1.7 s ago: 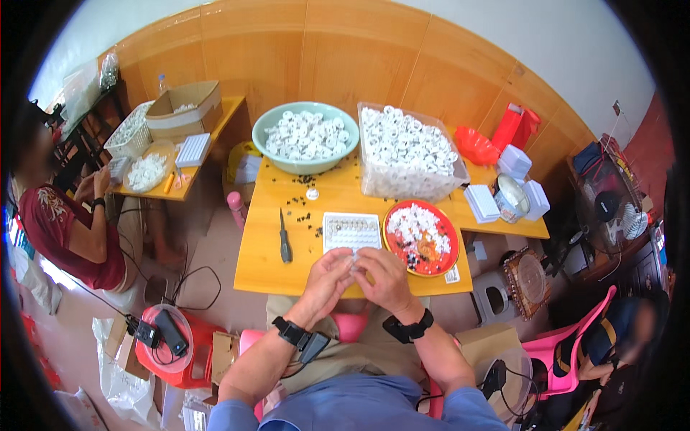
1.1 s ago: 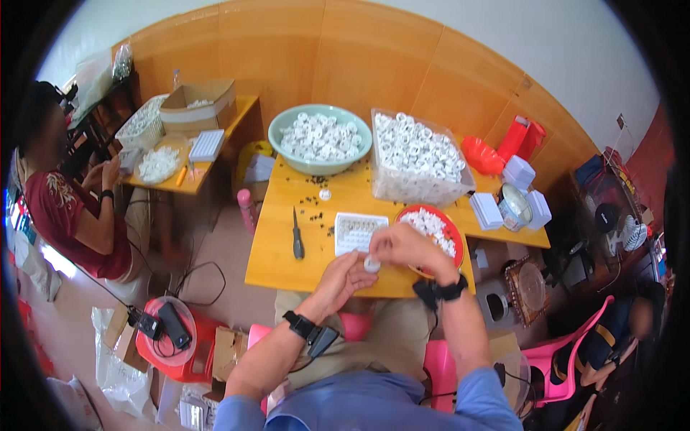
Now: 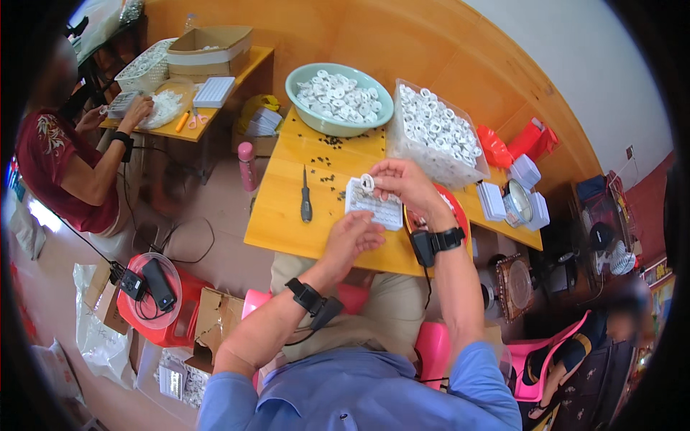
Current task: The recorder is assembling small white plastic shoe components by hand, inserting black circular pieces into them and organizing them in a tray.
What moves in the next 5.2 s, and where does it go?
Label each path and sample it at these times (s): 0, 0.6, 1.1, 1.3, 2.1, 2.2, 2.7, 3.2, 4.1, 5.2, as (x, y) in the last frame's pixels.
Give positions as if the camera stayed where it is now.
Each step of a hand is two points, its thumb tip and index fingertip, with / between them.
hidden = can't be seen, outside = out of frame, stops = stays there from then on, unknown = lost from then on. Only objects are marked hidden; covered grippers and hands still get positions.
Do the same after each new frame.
white round plastic housing: (367, 183) (377, 227) (380, 232) (378, 231) stops
right hand: (375, 182)/(370, 178) (388, 225)/(382, 221) (388, 226)/(384, 225) (396, 207)/(390, 199) (394, 201)/(388, 198) (393, 203)/(388, 201) (390, 207)/(390, 201) (393, 207)/(393, 202) (385, 228)/(384, 228) (365, 199)/(360, 199)

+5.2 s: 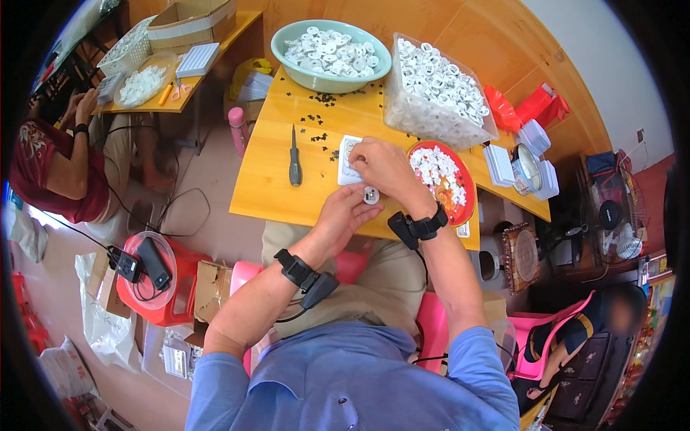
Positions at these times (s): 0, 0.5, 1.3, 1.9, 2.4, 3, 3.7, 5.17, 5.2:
left hand: (362, 190)/(372, 188) (361, 188)/(373, 185) (364, 191)/(371, 188) (371, 199)/(374, 196) (374, 206)/(375, 204) (367, 199)/(373, 197) (364, 198)/(371, 195) stops
right hand: (361, 160)/(356, 160) (380, 181)/(380, 181) (382, 195)/(380, 193) (381, 196)/(382, 193) (436, 186)/(433, 177) (423, 190)/(424, 184) (463, 192)/(462, 189) (436, 184)/(433, 177) (436, 184)/(433, 177)

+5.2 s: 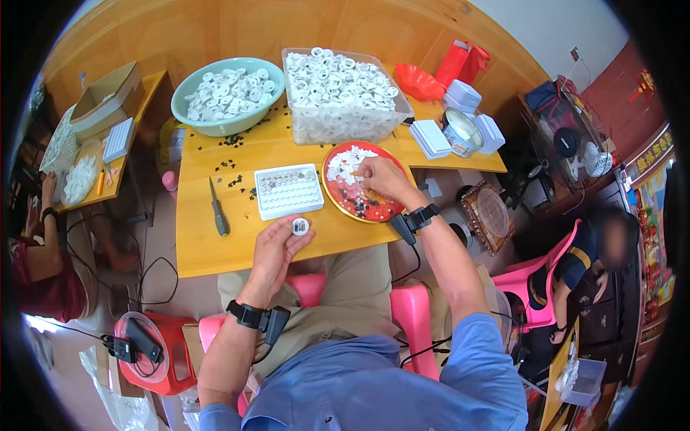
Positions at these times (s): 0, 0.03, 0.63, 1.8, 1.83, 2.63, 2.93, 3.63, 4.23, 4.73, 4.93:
small white plastic cap: (357, 175) (356, 175) (360, 169) (304, 227) (304, 227) (315, 221) (313, 224) (309, 228) (306, 229) (305, 228) hidden
left hand: (288, 222)/(300, 217) (288, 222)/(300, 217) (289, 222)/(300, 217) (287, 223)/(297, 217) (286, 223)/(296, 217) (286, 222)/(295, 212) (286, 223)/(295, 213) (297, 228)/(307, 217) stops
right hand: (367, 182)/(362, 176) (367, 182)/(362, 176) (362, 170)/(359, 168) (310, 226)/(307, 220) (311, 226)/(307, 219) (321, 219)/(313, 214) (319, 221)/(312, 216) (314, 226)/(313, 222) (314, 231)/(313, 225) stops

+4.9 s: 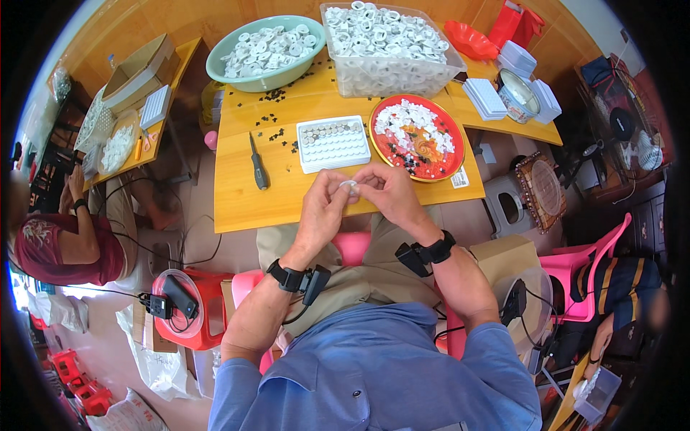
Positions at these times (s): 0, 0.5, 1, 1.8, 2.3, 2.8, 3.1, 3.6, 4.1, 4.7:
white round plastic housing: (349, 187) (352, 185) (351, 183) (348, 185) (362, 169) hidden hidden hidden hidden hidden
left hand: (347, 186)/(348, 182) (347, 188)/(350, 175) (345, 186)/(348, 175) (345, 187)/(349, 174) (341, 173)/(342, 163) (334, 177)/(340, 171) (340, 179)/(348, 174) (344, 182)/(352, 179) (344, 183)/(353, 179) (342, 192)/(351, 190)
right hand: (359, 187)/(356, 183) (360, 182)/(357, 180) (361, 184)/(358, 178) (357, 187)/(357, 181) (369, 161)/(368, 156) (322, 64)/(315, 57) (374, 63)/(369, 54) (381, 60)/(388, 42) (380, 58)/(375, 45) (387, 55)/(380, 40)

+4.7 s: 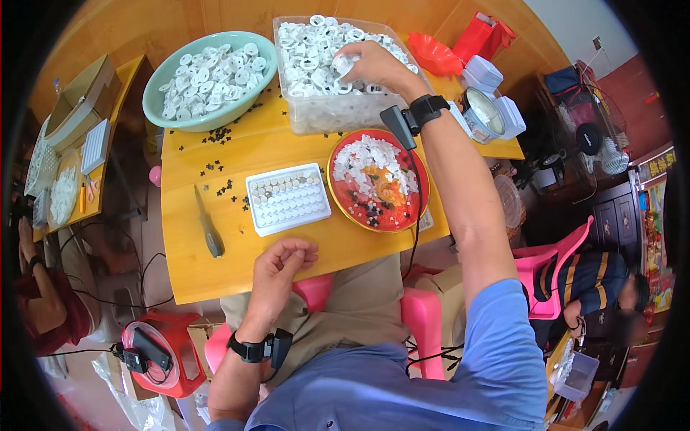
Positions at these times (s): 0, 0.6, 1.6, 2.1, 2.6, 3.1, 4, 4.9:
handful of white plastic housings: (345, 67) (232, 140) (237, 167) stops
handful of white plastic housings: hidden hidden hidden hidden (326, 73) (324, 76) (241, 159) (252, 153)
right hand: (345, 81)/(338, 62) (236, 142)/(220, 133) (306, 64)/(292, 43) (316, 90)/(306, 67) (328, 92)/(317, 77) (328, 90)/(318, 76) (259, 153)/(241, 154) (308, 137)/(304, 137)

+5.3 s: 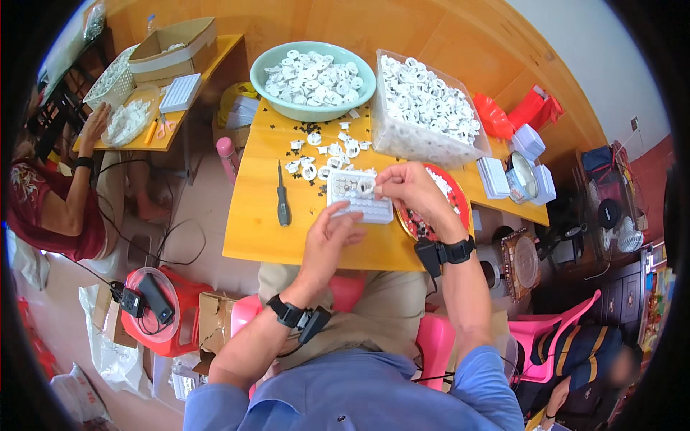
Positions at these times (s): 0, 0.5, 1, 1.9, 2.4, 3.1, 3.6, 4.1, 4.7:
white round plastic housing: (365, 185) (361, 228) (361, 226) (362, 226) (362, 228) (363, 224) (361, 225) (362, 228) (362, 233)
left hand: (347, 221)/(353, 209) (353, 222)/(365, 215) (353, 224)/(363, 215) (353, 223)/(361, 215) (355, 224)/(362, 217) (352, 221)/(362, 216) (352, 221)/(362, 215) (353, 226)/(363, 218) (356, 231)/(363, 223)
right hand: (380, 190)/(379, 190) (397, 199)/(396, 197) (390, 187)/(390, 184) (374, 227)/(375, 228) (374, 226)/(372, 224) (383, 193)/(384, 189) (372, 226)/(373, 225) (372, 232)/(372, 229) (375, 232)/(372, 231)

